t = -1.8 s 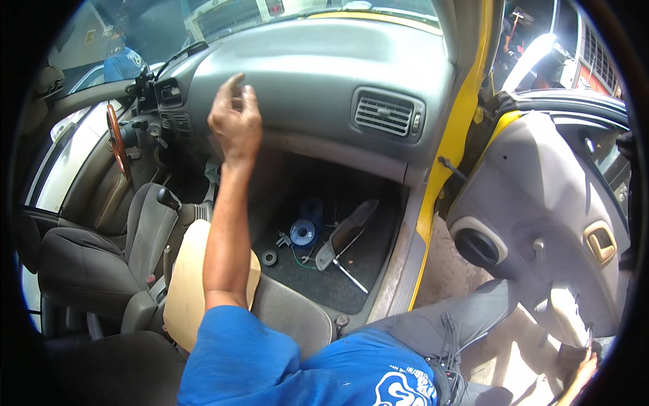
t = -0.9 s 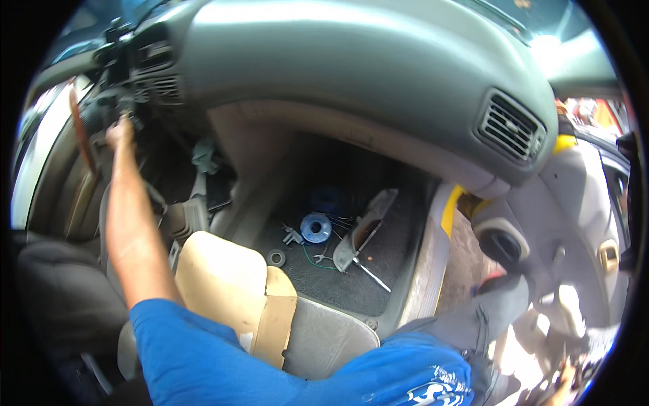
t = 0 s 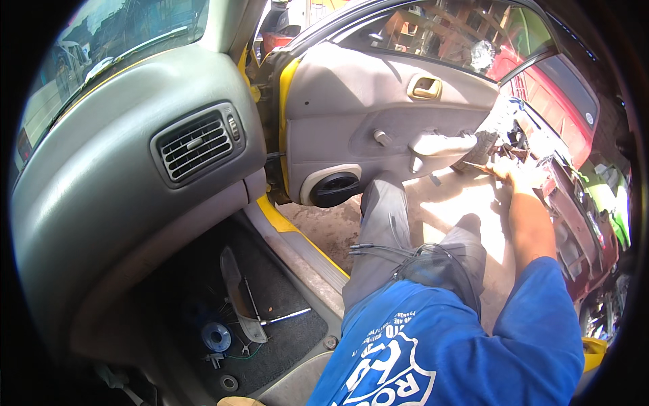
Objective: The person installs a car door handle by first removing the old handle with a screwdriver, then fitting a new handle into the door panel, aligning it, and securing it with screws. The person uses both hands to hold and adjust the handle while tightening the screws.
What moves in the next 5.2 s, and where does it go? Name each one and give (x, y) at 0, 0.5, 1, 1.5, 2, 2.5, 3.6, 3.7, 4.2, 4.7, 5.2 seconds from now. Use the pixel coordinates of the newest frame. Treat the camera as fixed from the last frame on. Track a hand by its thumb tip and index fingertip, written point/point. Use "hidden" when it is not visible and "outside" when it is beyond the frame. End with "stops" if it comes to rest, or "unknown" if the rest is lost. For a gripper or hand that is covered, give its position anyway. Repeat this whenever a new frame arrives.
screwdriver with amber handle: (482, 167) (467, 176) (465, 204) (474, 209) (474, 211) (485, 215) (468, 208) (469, 208) (479, 206) (469, 213) (423, 223)
car keys with remote fob: hidden outside (408, 221) (461, 218) (458, 226) (468, 240) (458, 237) (460, 237) (467, 230) (459, 234) (428, 259)
left hand: (75, 356)/(83, 362) (89, 394)/(94, 400) (403, 201)/(410, 214) (463, 217)/(460, 210) (464, 231)/(461, 220) (469, 248)/(462, 237) (456, 243)/(458, 239) (457, 244)/(460, 239) (465, 233)/(462, 238) (455, 238)/(455, 238) (251, 275)/(242, 272)
right hand: (494, 168)/(502, 175) (470, 180)/(475, 189) (462, 233)/(462, 220) (463, 229)/(465, 221) (464, 231)/(463, 227) (477, 232)/(474, 226) (466, 233)/(464, 230) (467, 233)/(465, 230) (471, 232)/(469, 223) (461, 235)/(459, 226) (431, 246)/(428, 242)

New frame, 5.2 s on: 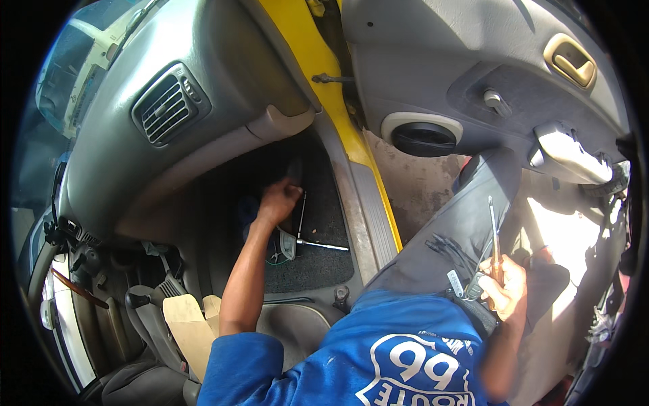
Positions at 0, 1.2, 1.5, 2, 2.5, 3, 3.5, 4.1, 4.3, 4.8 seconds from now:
screwdriver with amber handle: (496, 244) (557, 243) (551, 264) (590, 247) (606, 183) (607, 184) (606, 187) (567, 237) (564, 229) (567, 225)
car keys with remote fob: (469, 288) (511, 280) (530, 270) (565, 250) (589, 175) (584, 178) (579, 199) (541, 252) (541, 244) (544, 235)
beige door armrest handle cover: (289, 211) (436, 221) (563, 215) (586, 206) (597, 153) (589, 150) (583, 153) (586, 142) (587, 140) (587, 135)
left hand: (302, 196)/(297, 189) (405, 214)/(405, 188) (545, 189)/(549, 166) (583, 192)/(576, 182) (588, 170)/(597, 128) (573, 151)/(586, 127) (565, 149)/(579, 140) (570, 142)/(587, 129) (568, 134)/(585, 123) (571, 134)/(583, 116)
right hand: (483, 278)/(485, 270) (547, 259)/(540, 249) (567, 256)/(561, 246) (606, 237)/(600, 228) (617, 171)/(611, 174) (607, 166)/(604, 171) (595, 172)/(594, 179) (562, 223)/(559, 227) (556, 222)/(553, 227) (561, 220)/(557, 224)

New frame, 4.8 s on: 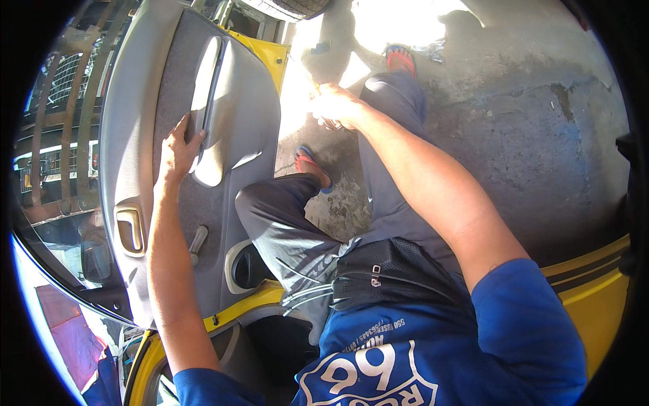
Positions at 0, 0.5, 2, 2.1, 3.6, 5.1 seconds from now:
screwdriver with amber handle: (311, 86) (312, 89) (353, 84) (353, 84) (212, 110) (259, 142)
beige door armrest handle cover: (202, 96) (204, 95) (211, 127) stops
left hand: (202, 133)/(185, 113) (208, 114)/(194, 109) (298, 359)/(299, 360) (308, 363)/(309, 363) (308, 315)/(302, 307) (291, 311)/(289, 306)
right hand: (305, 101)/(312, 105) (304, 108)/(310, 110) (340, 90)/(348, 88) (341, 89)/(348, 87) (234, 132)/(236, 122) (273, 157)/(271, 150)

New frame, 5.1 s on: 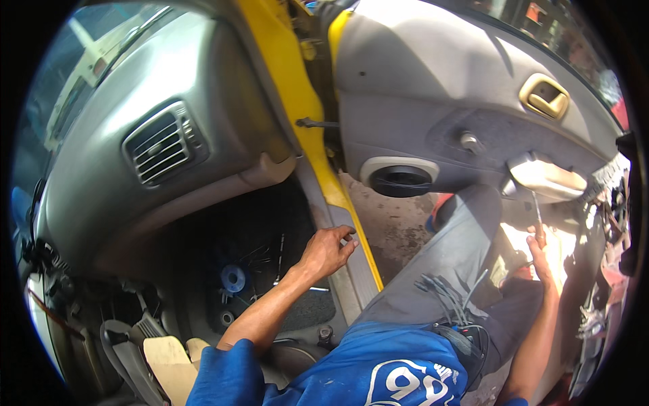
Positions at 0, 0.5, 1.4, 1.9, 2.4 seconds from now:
screwdriver with amber handle: (538, 225) (499, 206) (505, 192) (454, 179) (427, 187)
small black part with blue and green wires: hidden hidden hidden (77, 353) (133, 382)
left hand: (354, 242)/(350, 231) (343, 334)/(339, 323) (260, 262)/(247, 259) (89, 372)/(88, 367) (137, 379)/(131, 382)
right hand: (528, 236)/(528, 230) (498, 224)/(498, 216) (500, 209)/(498, 202) (461, 202)/(456, 195) (441, 211)/(434, 205)

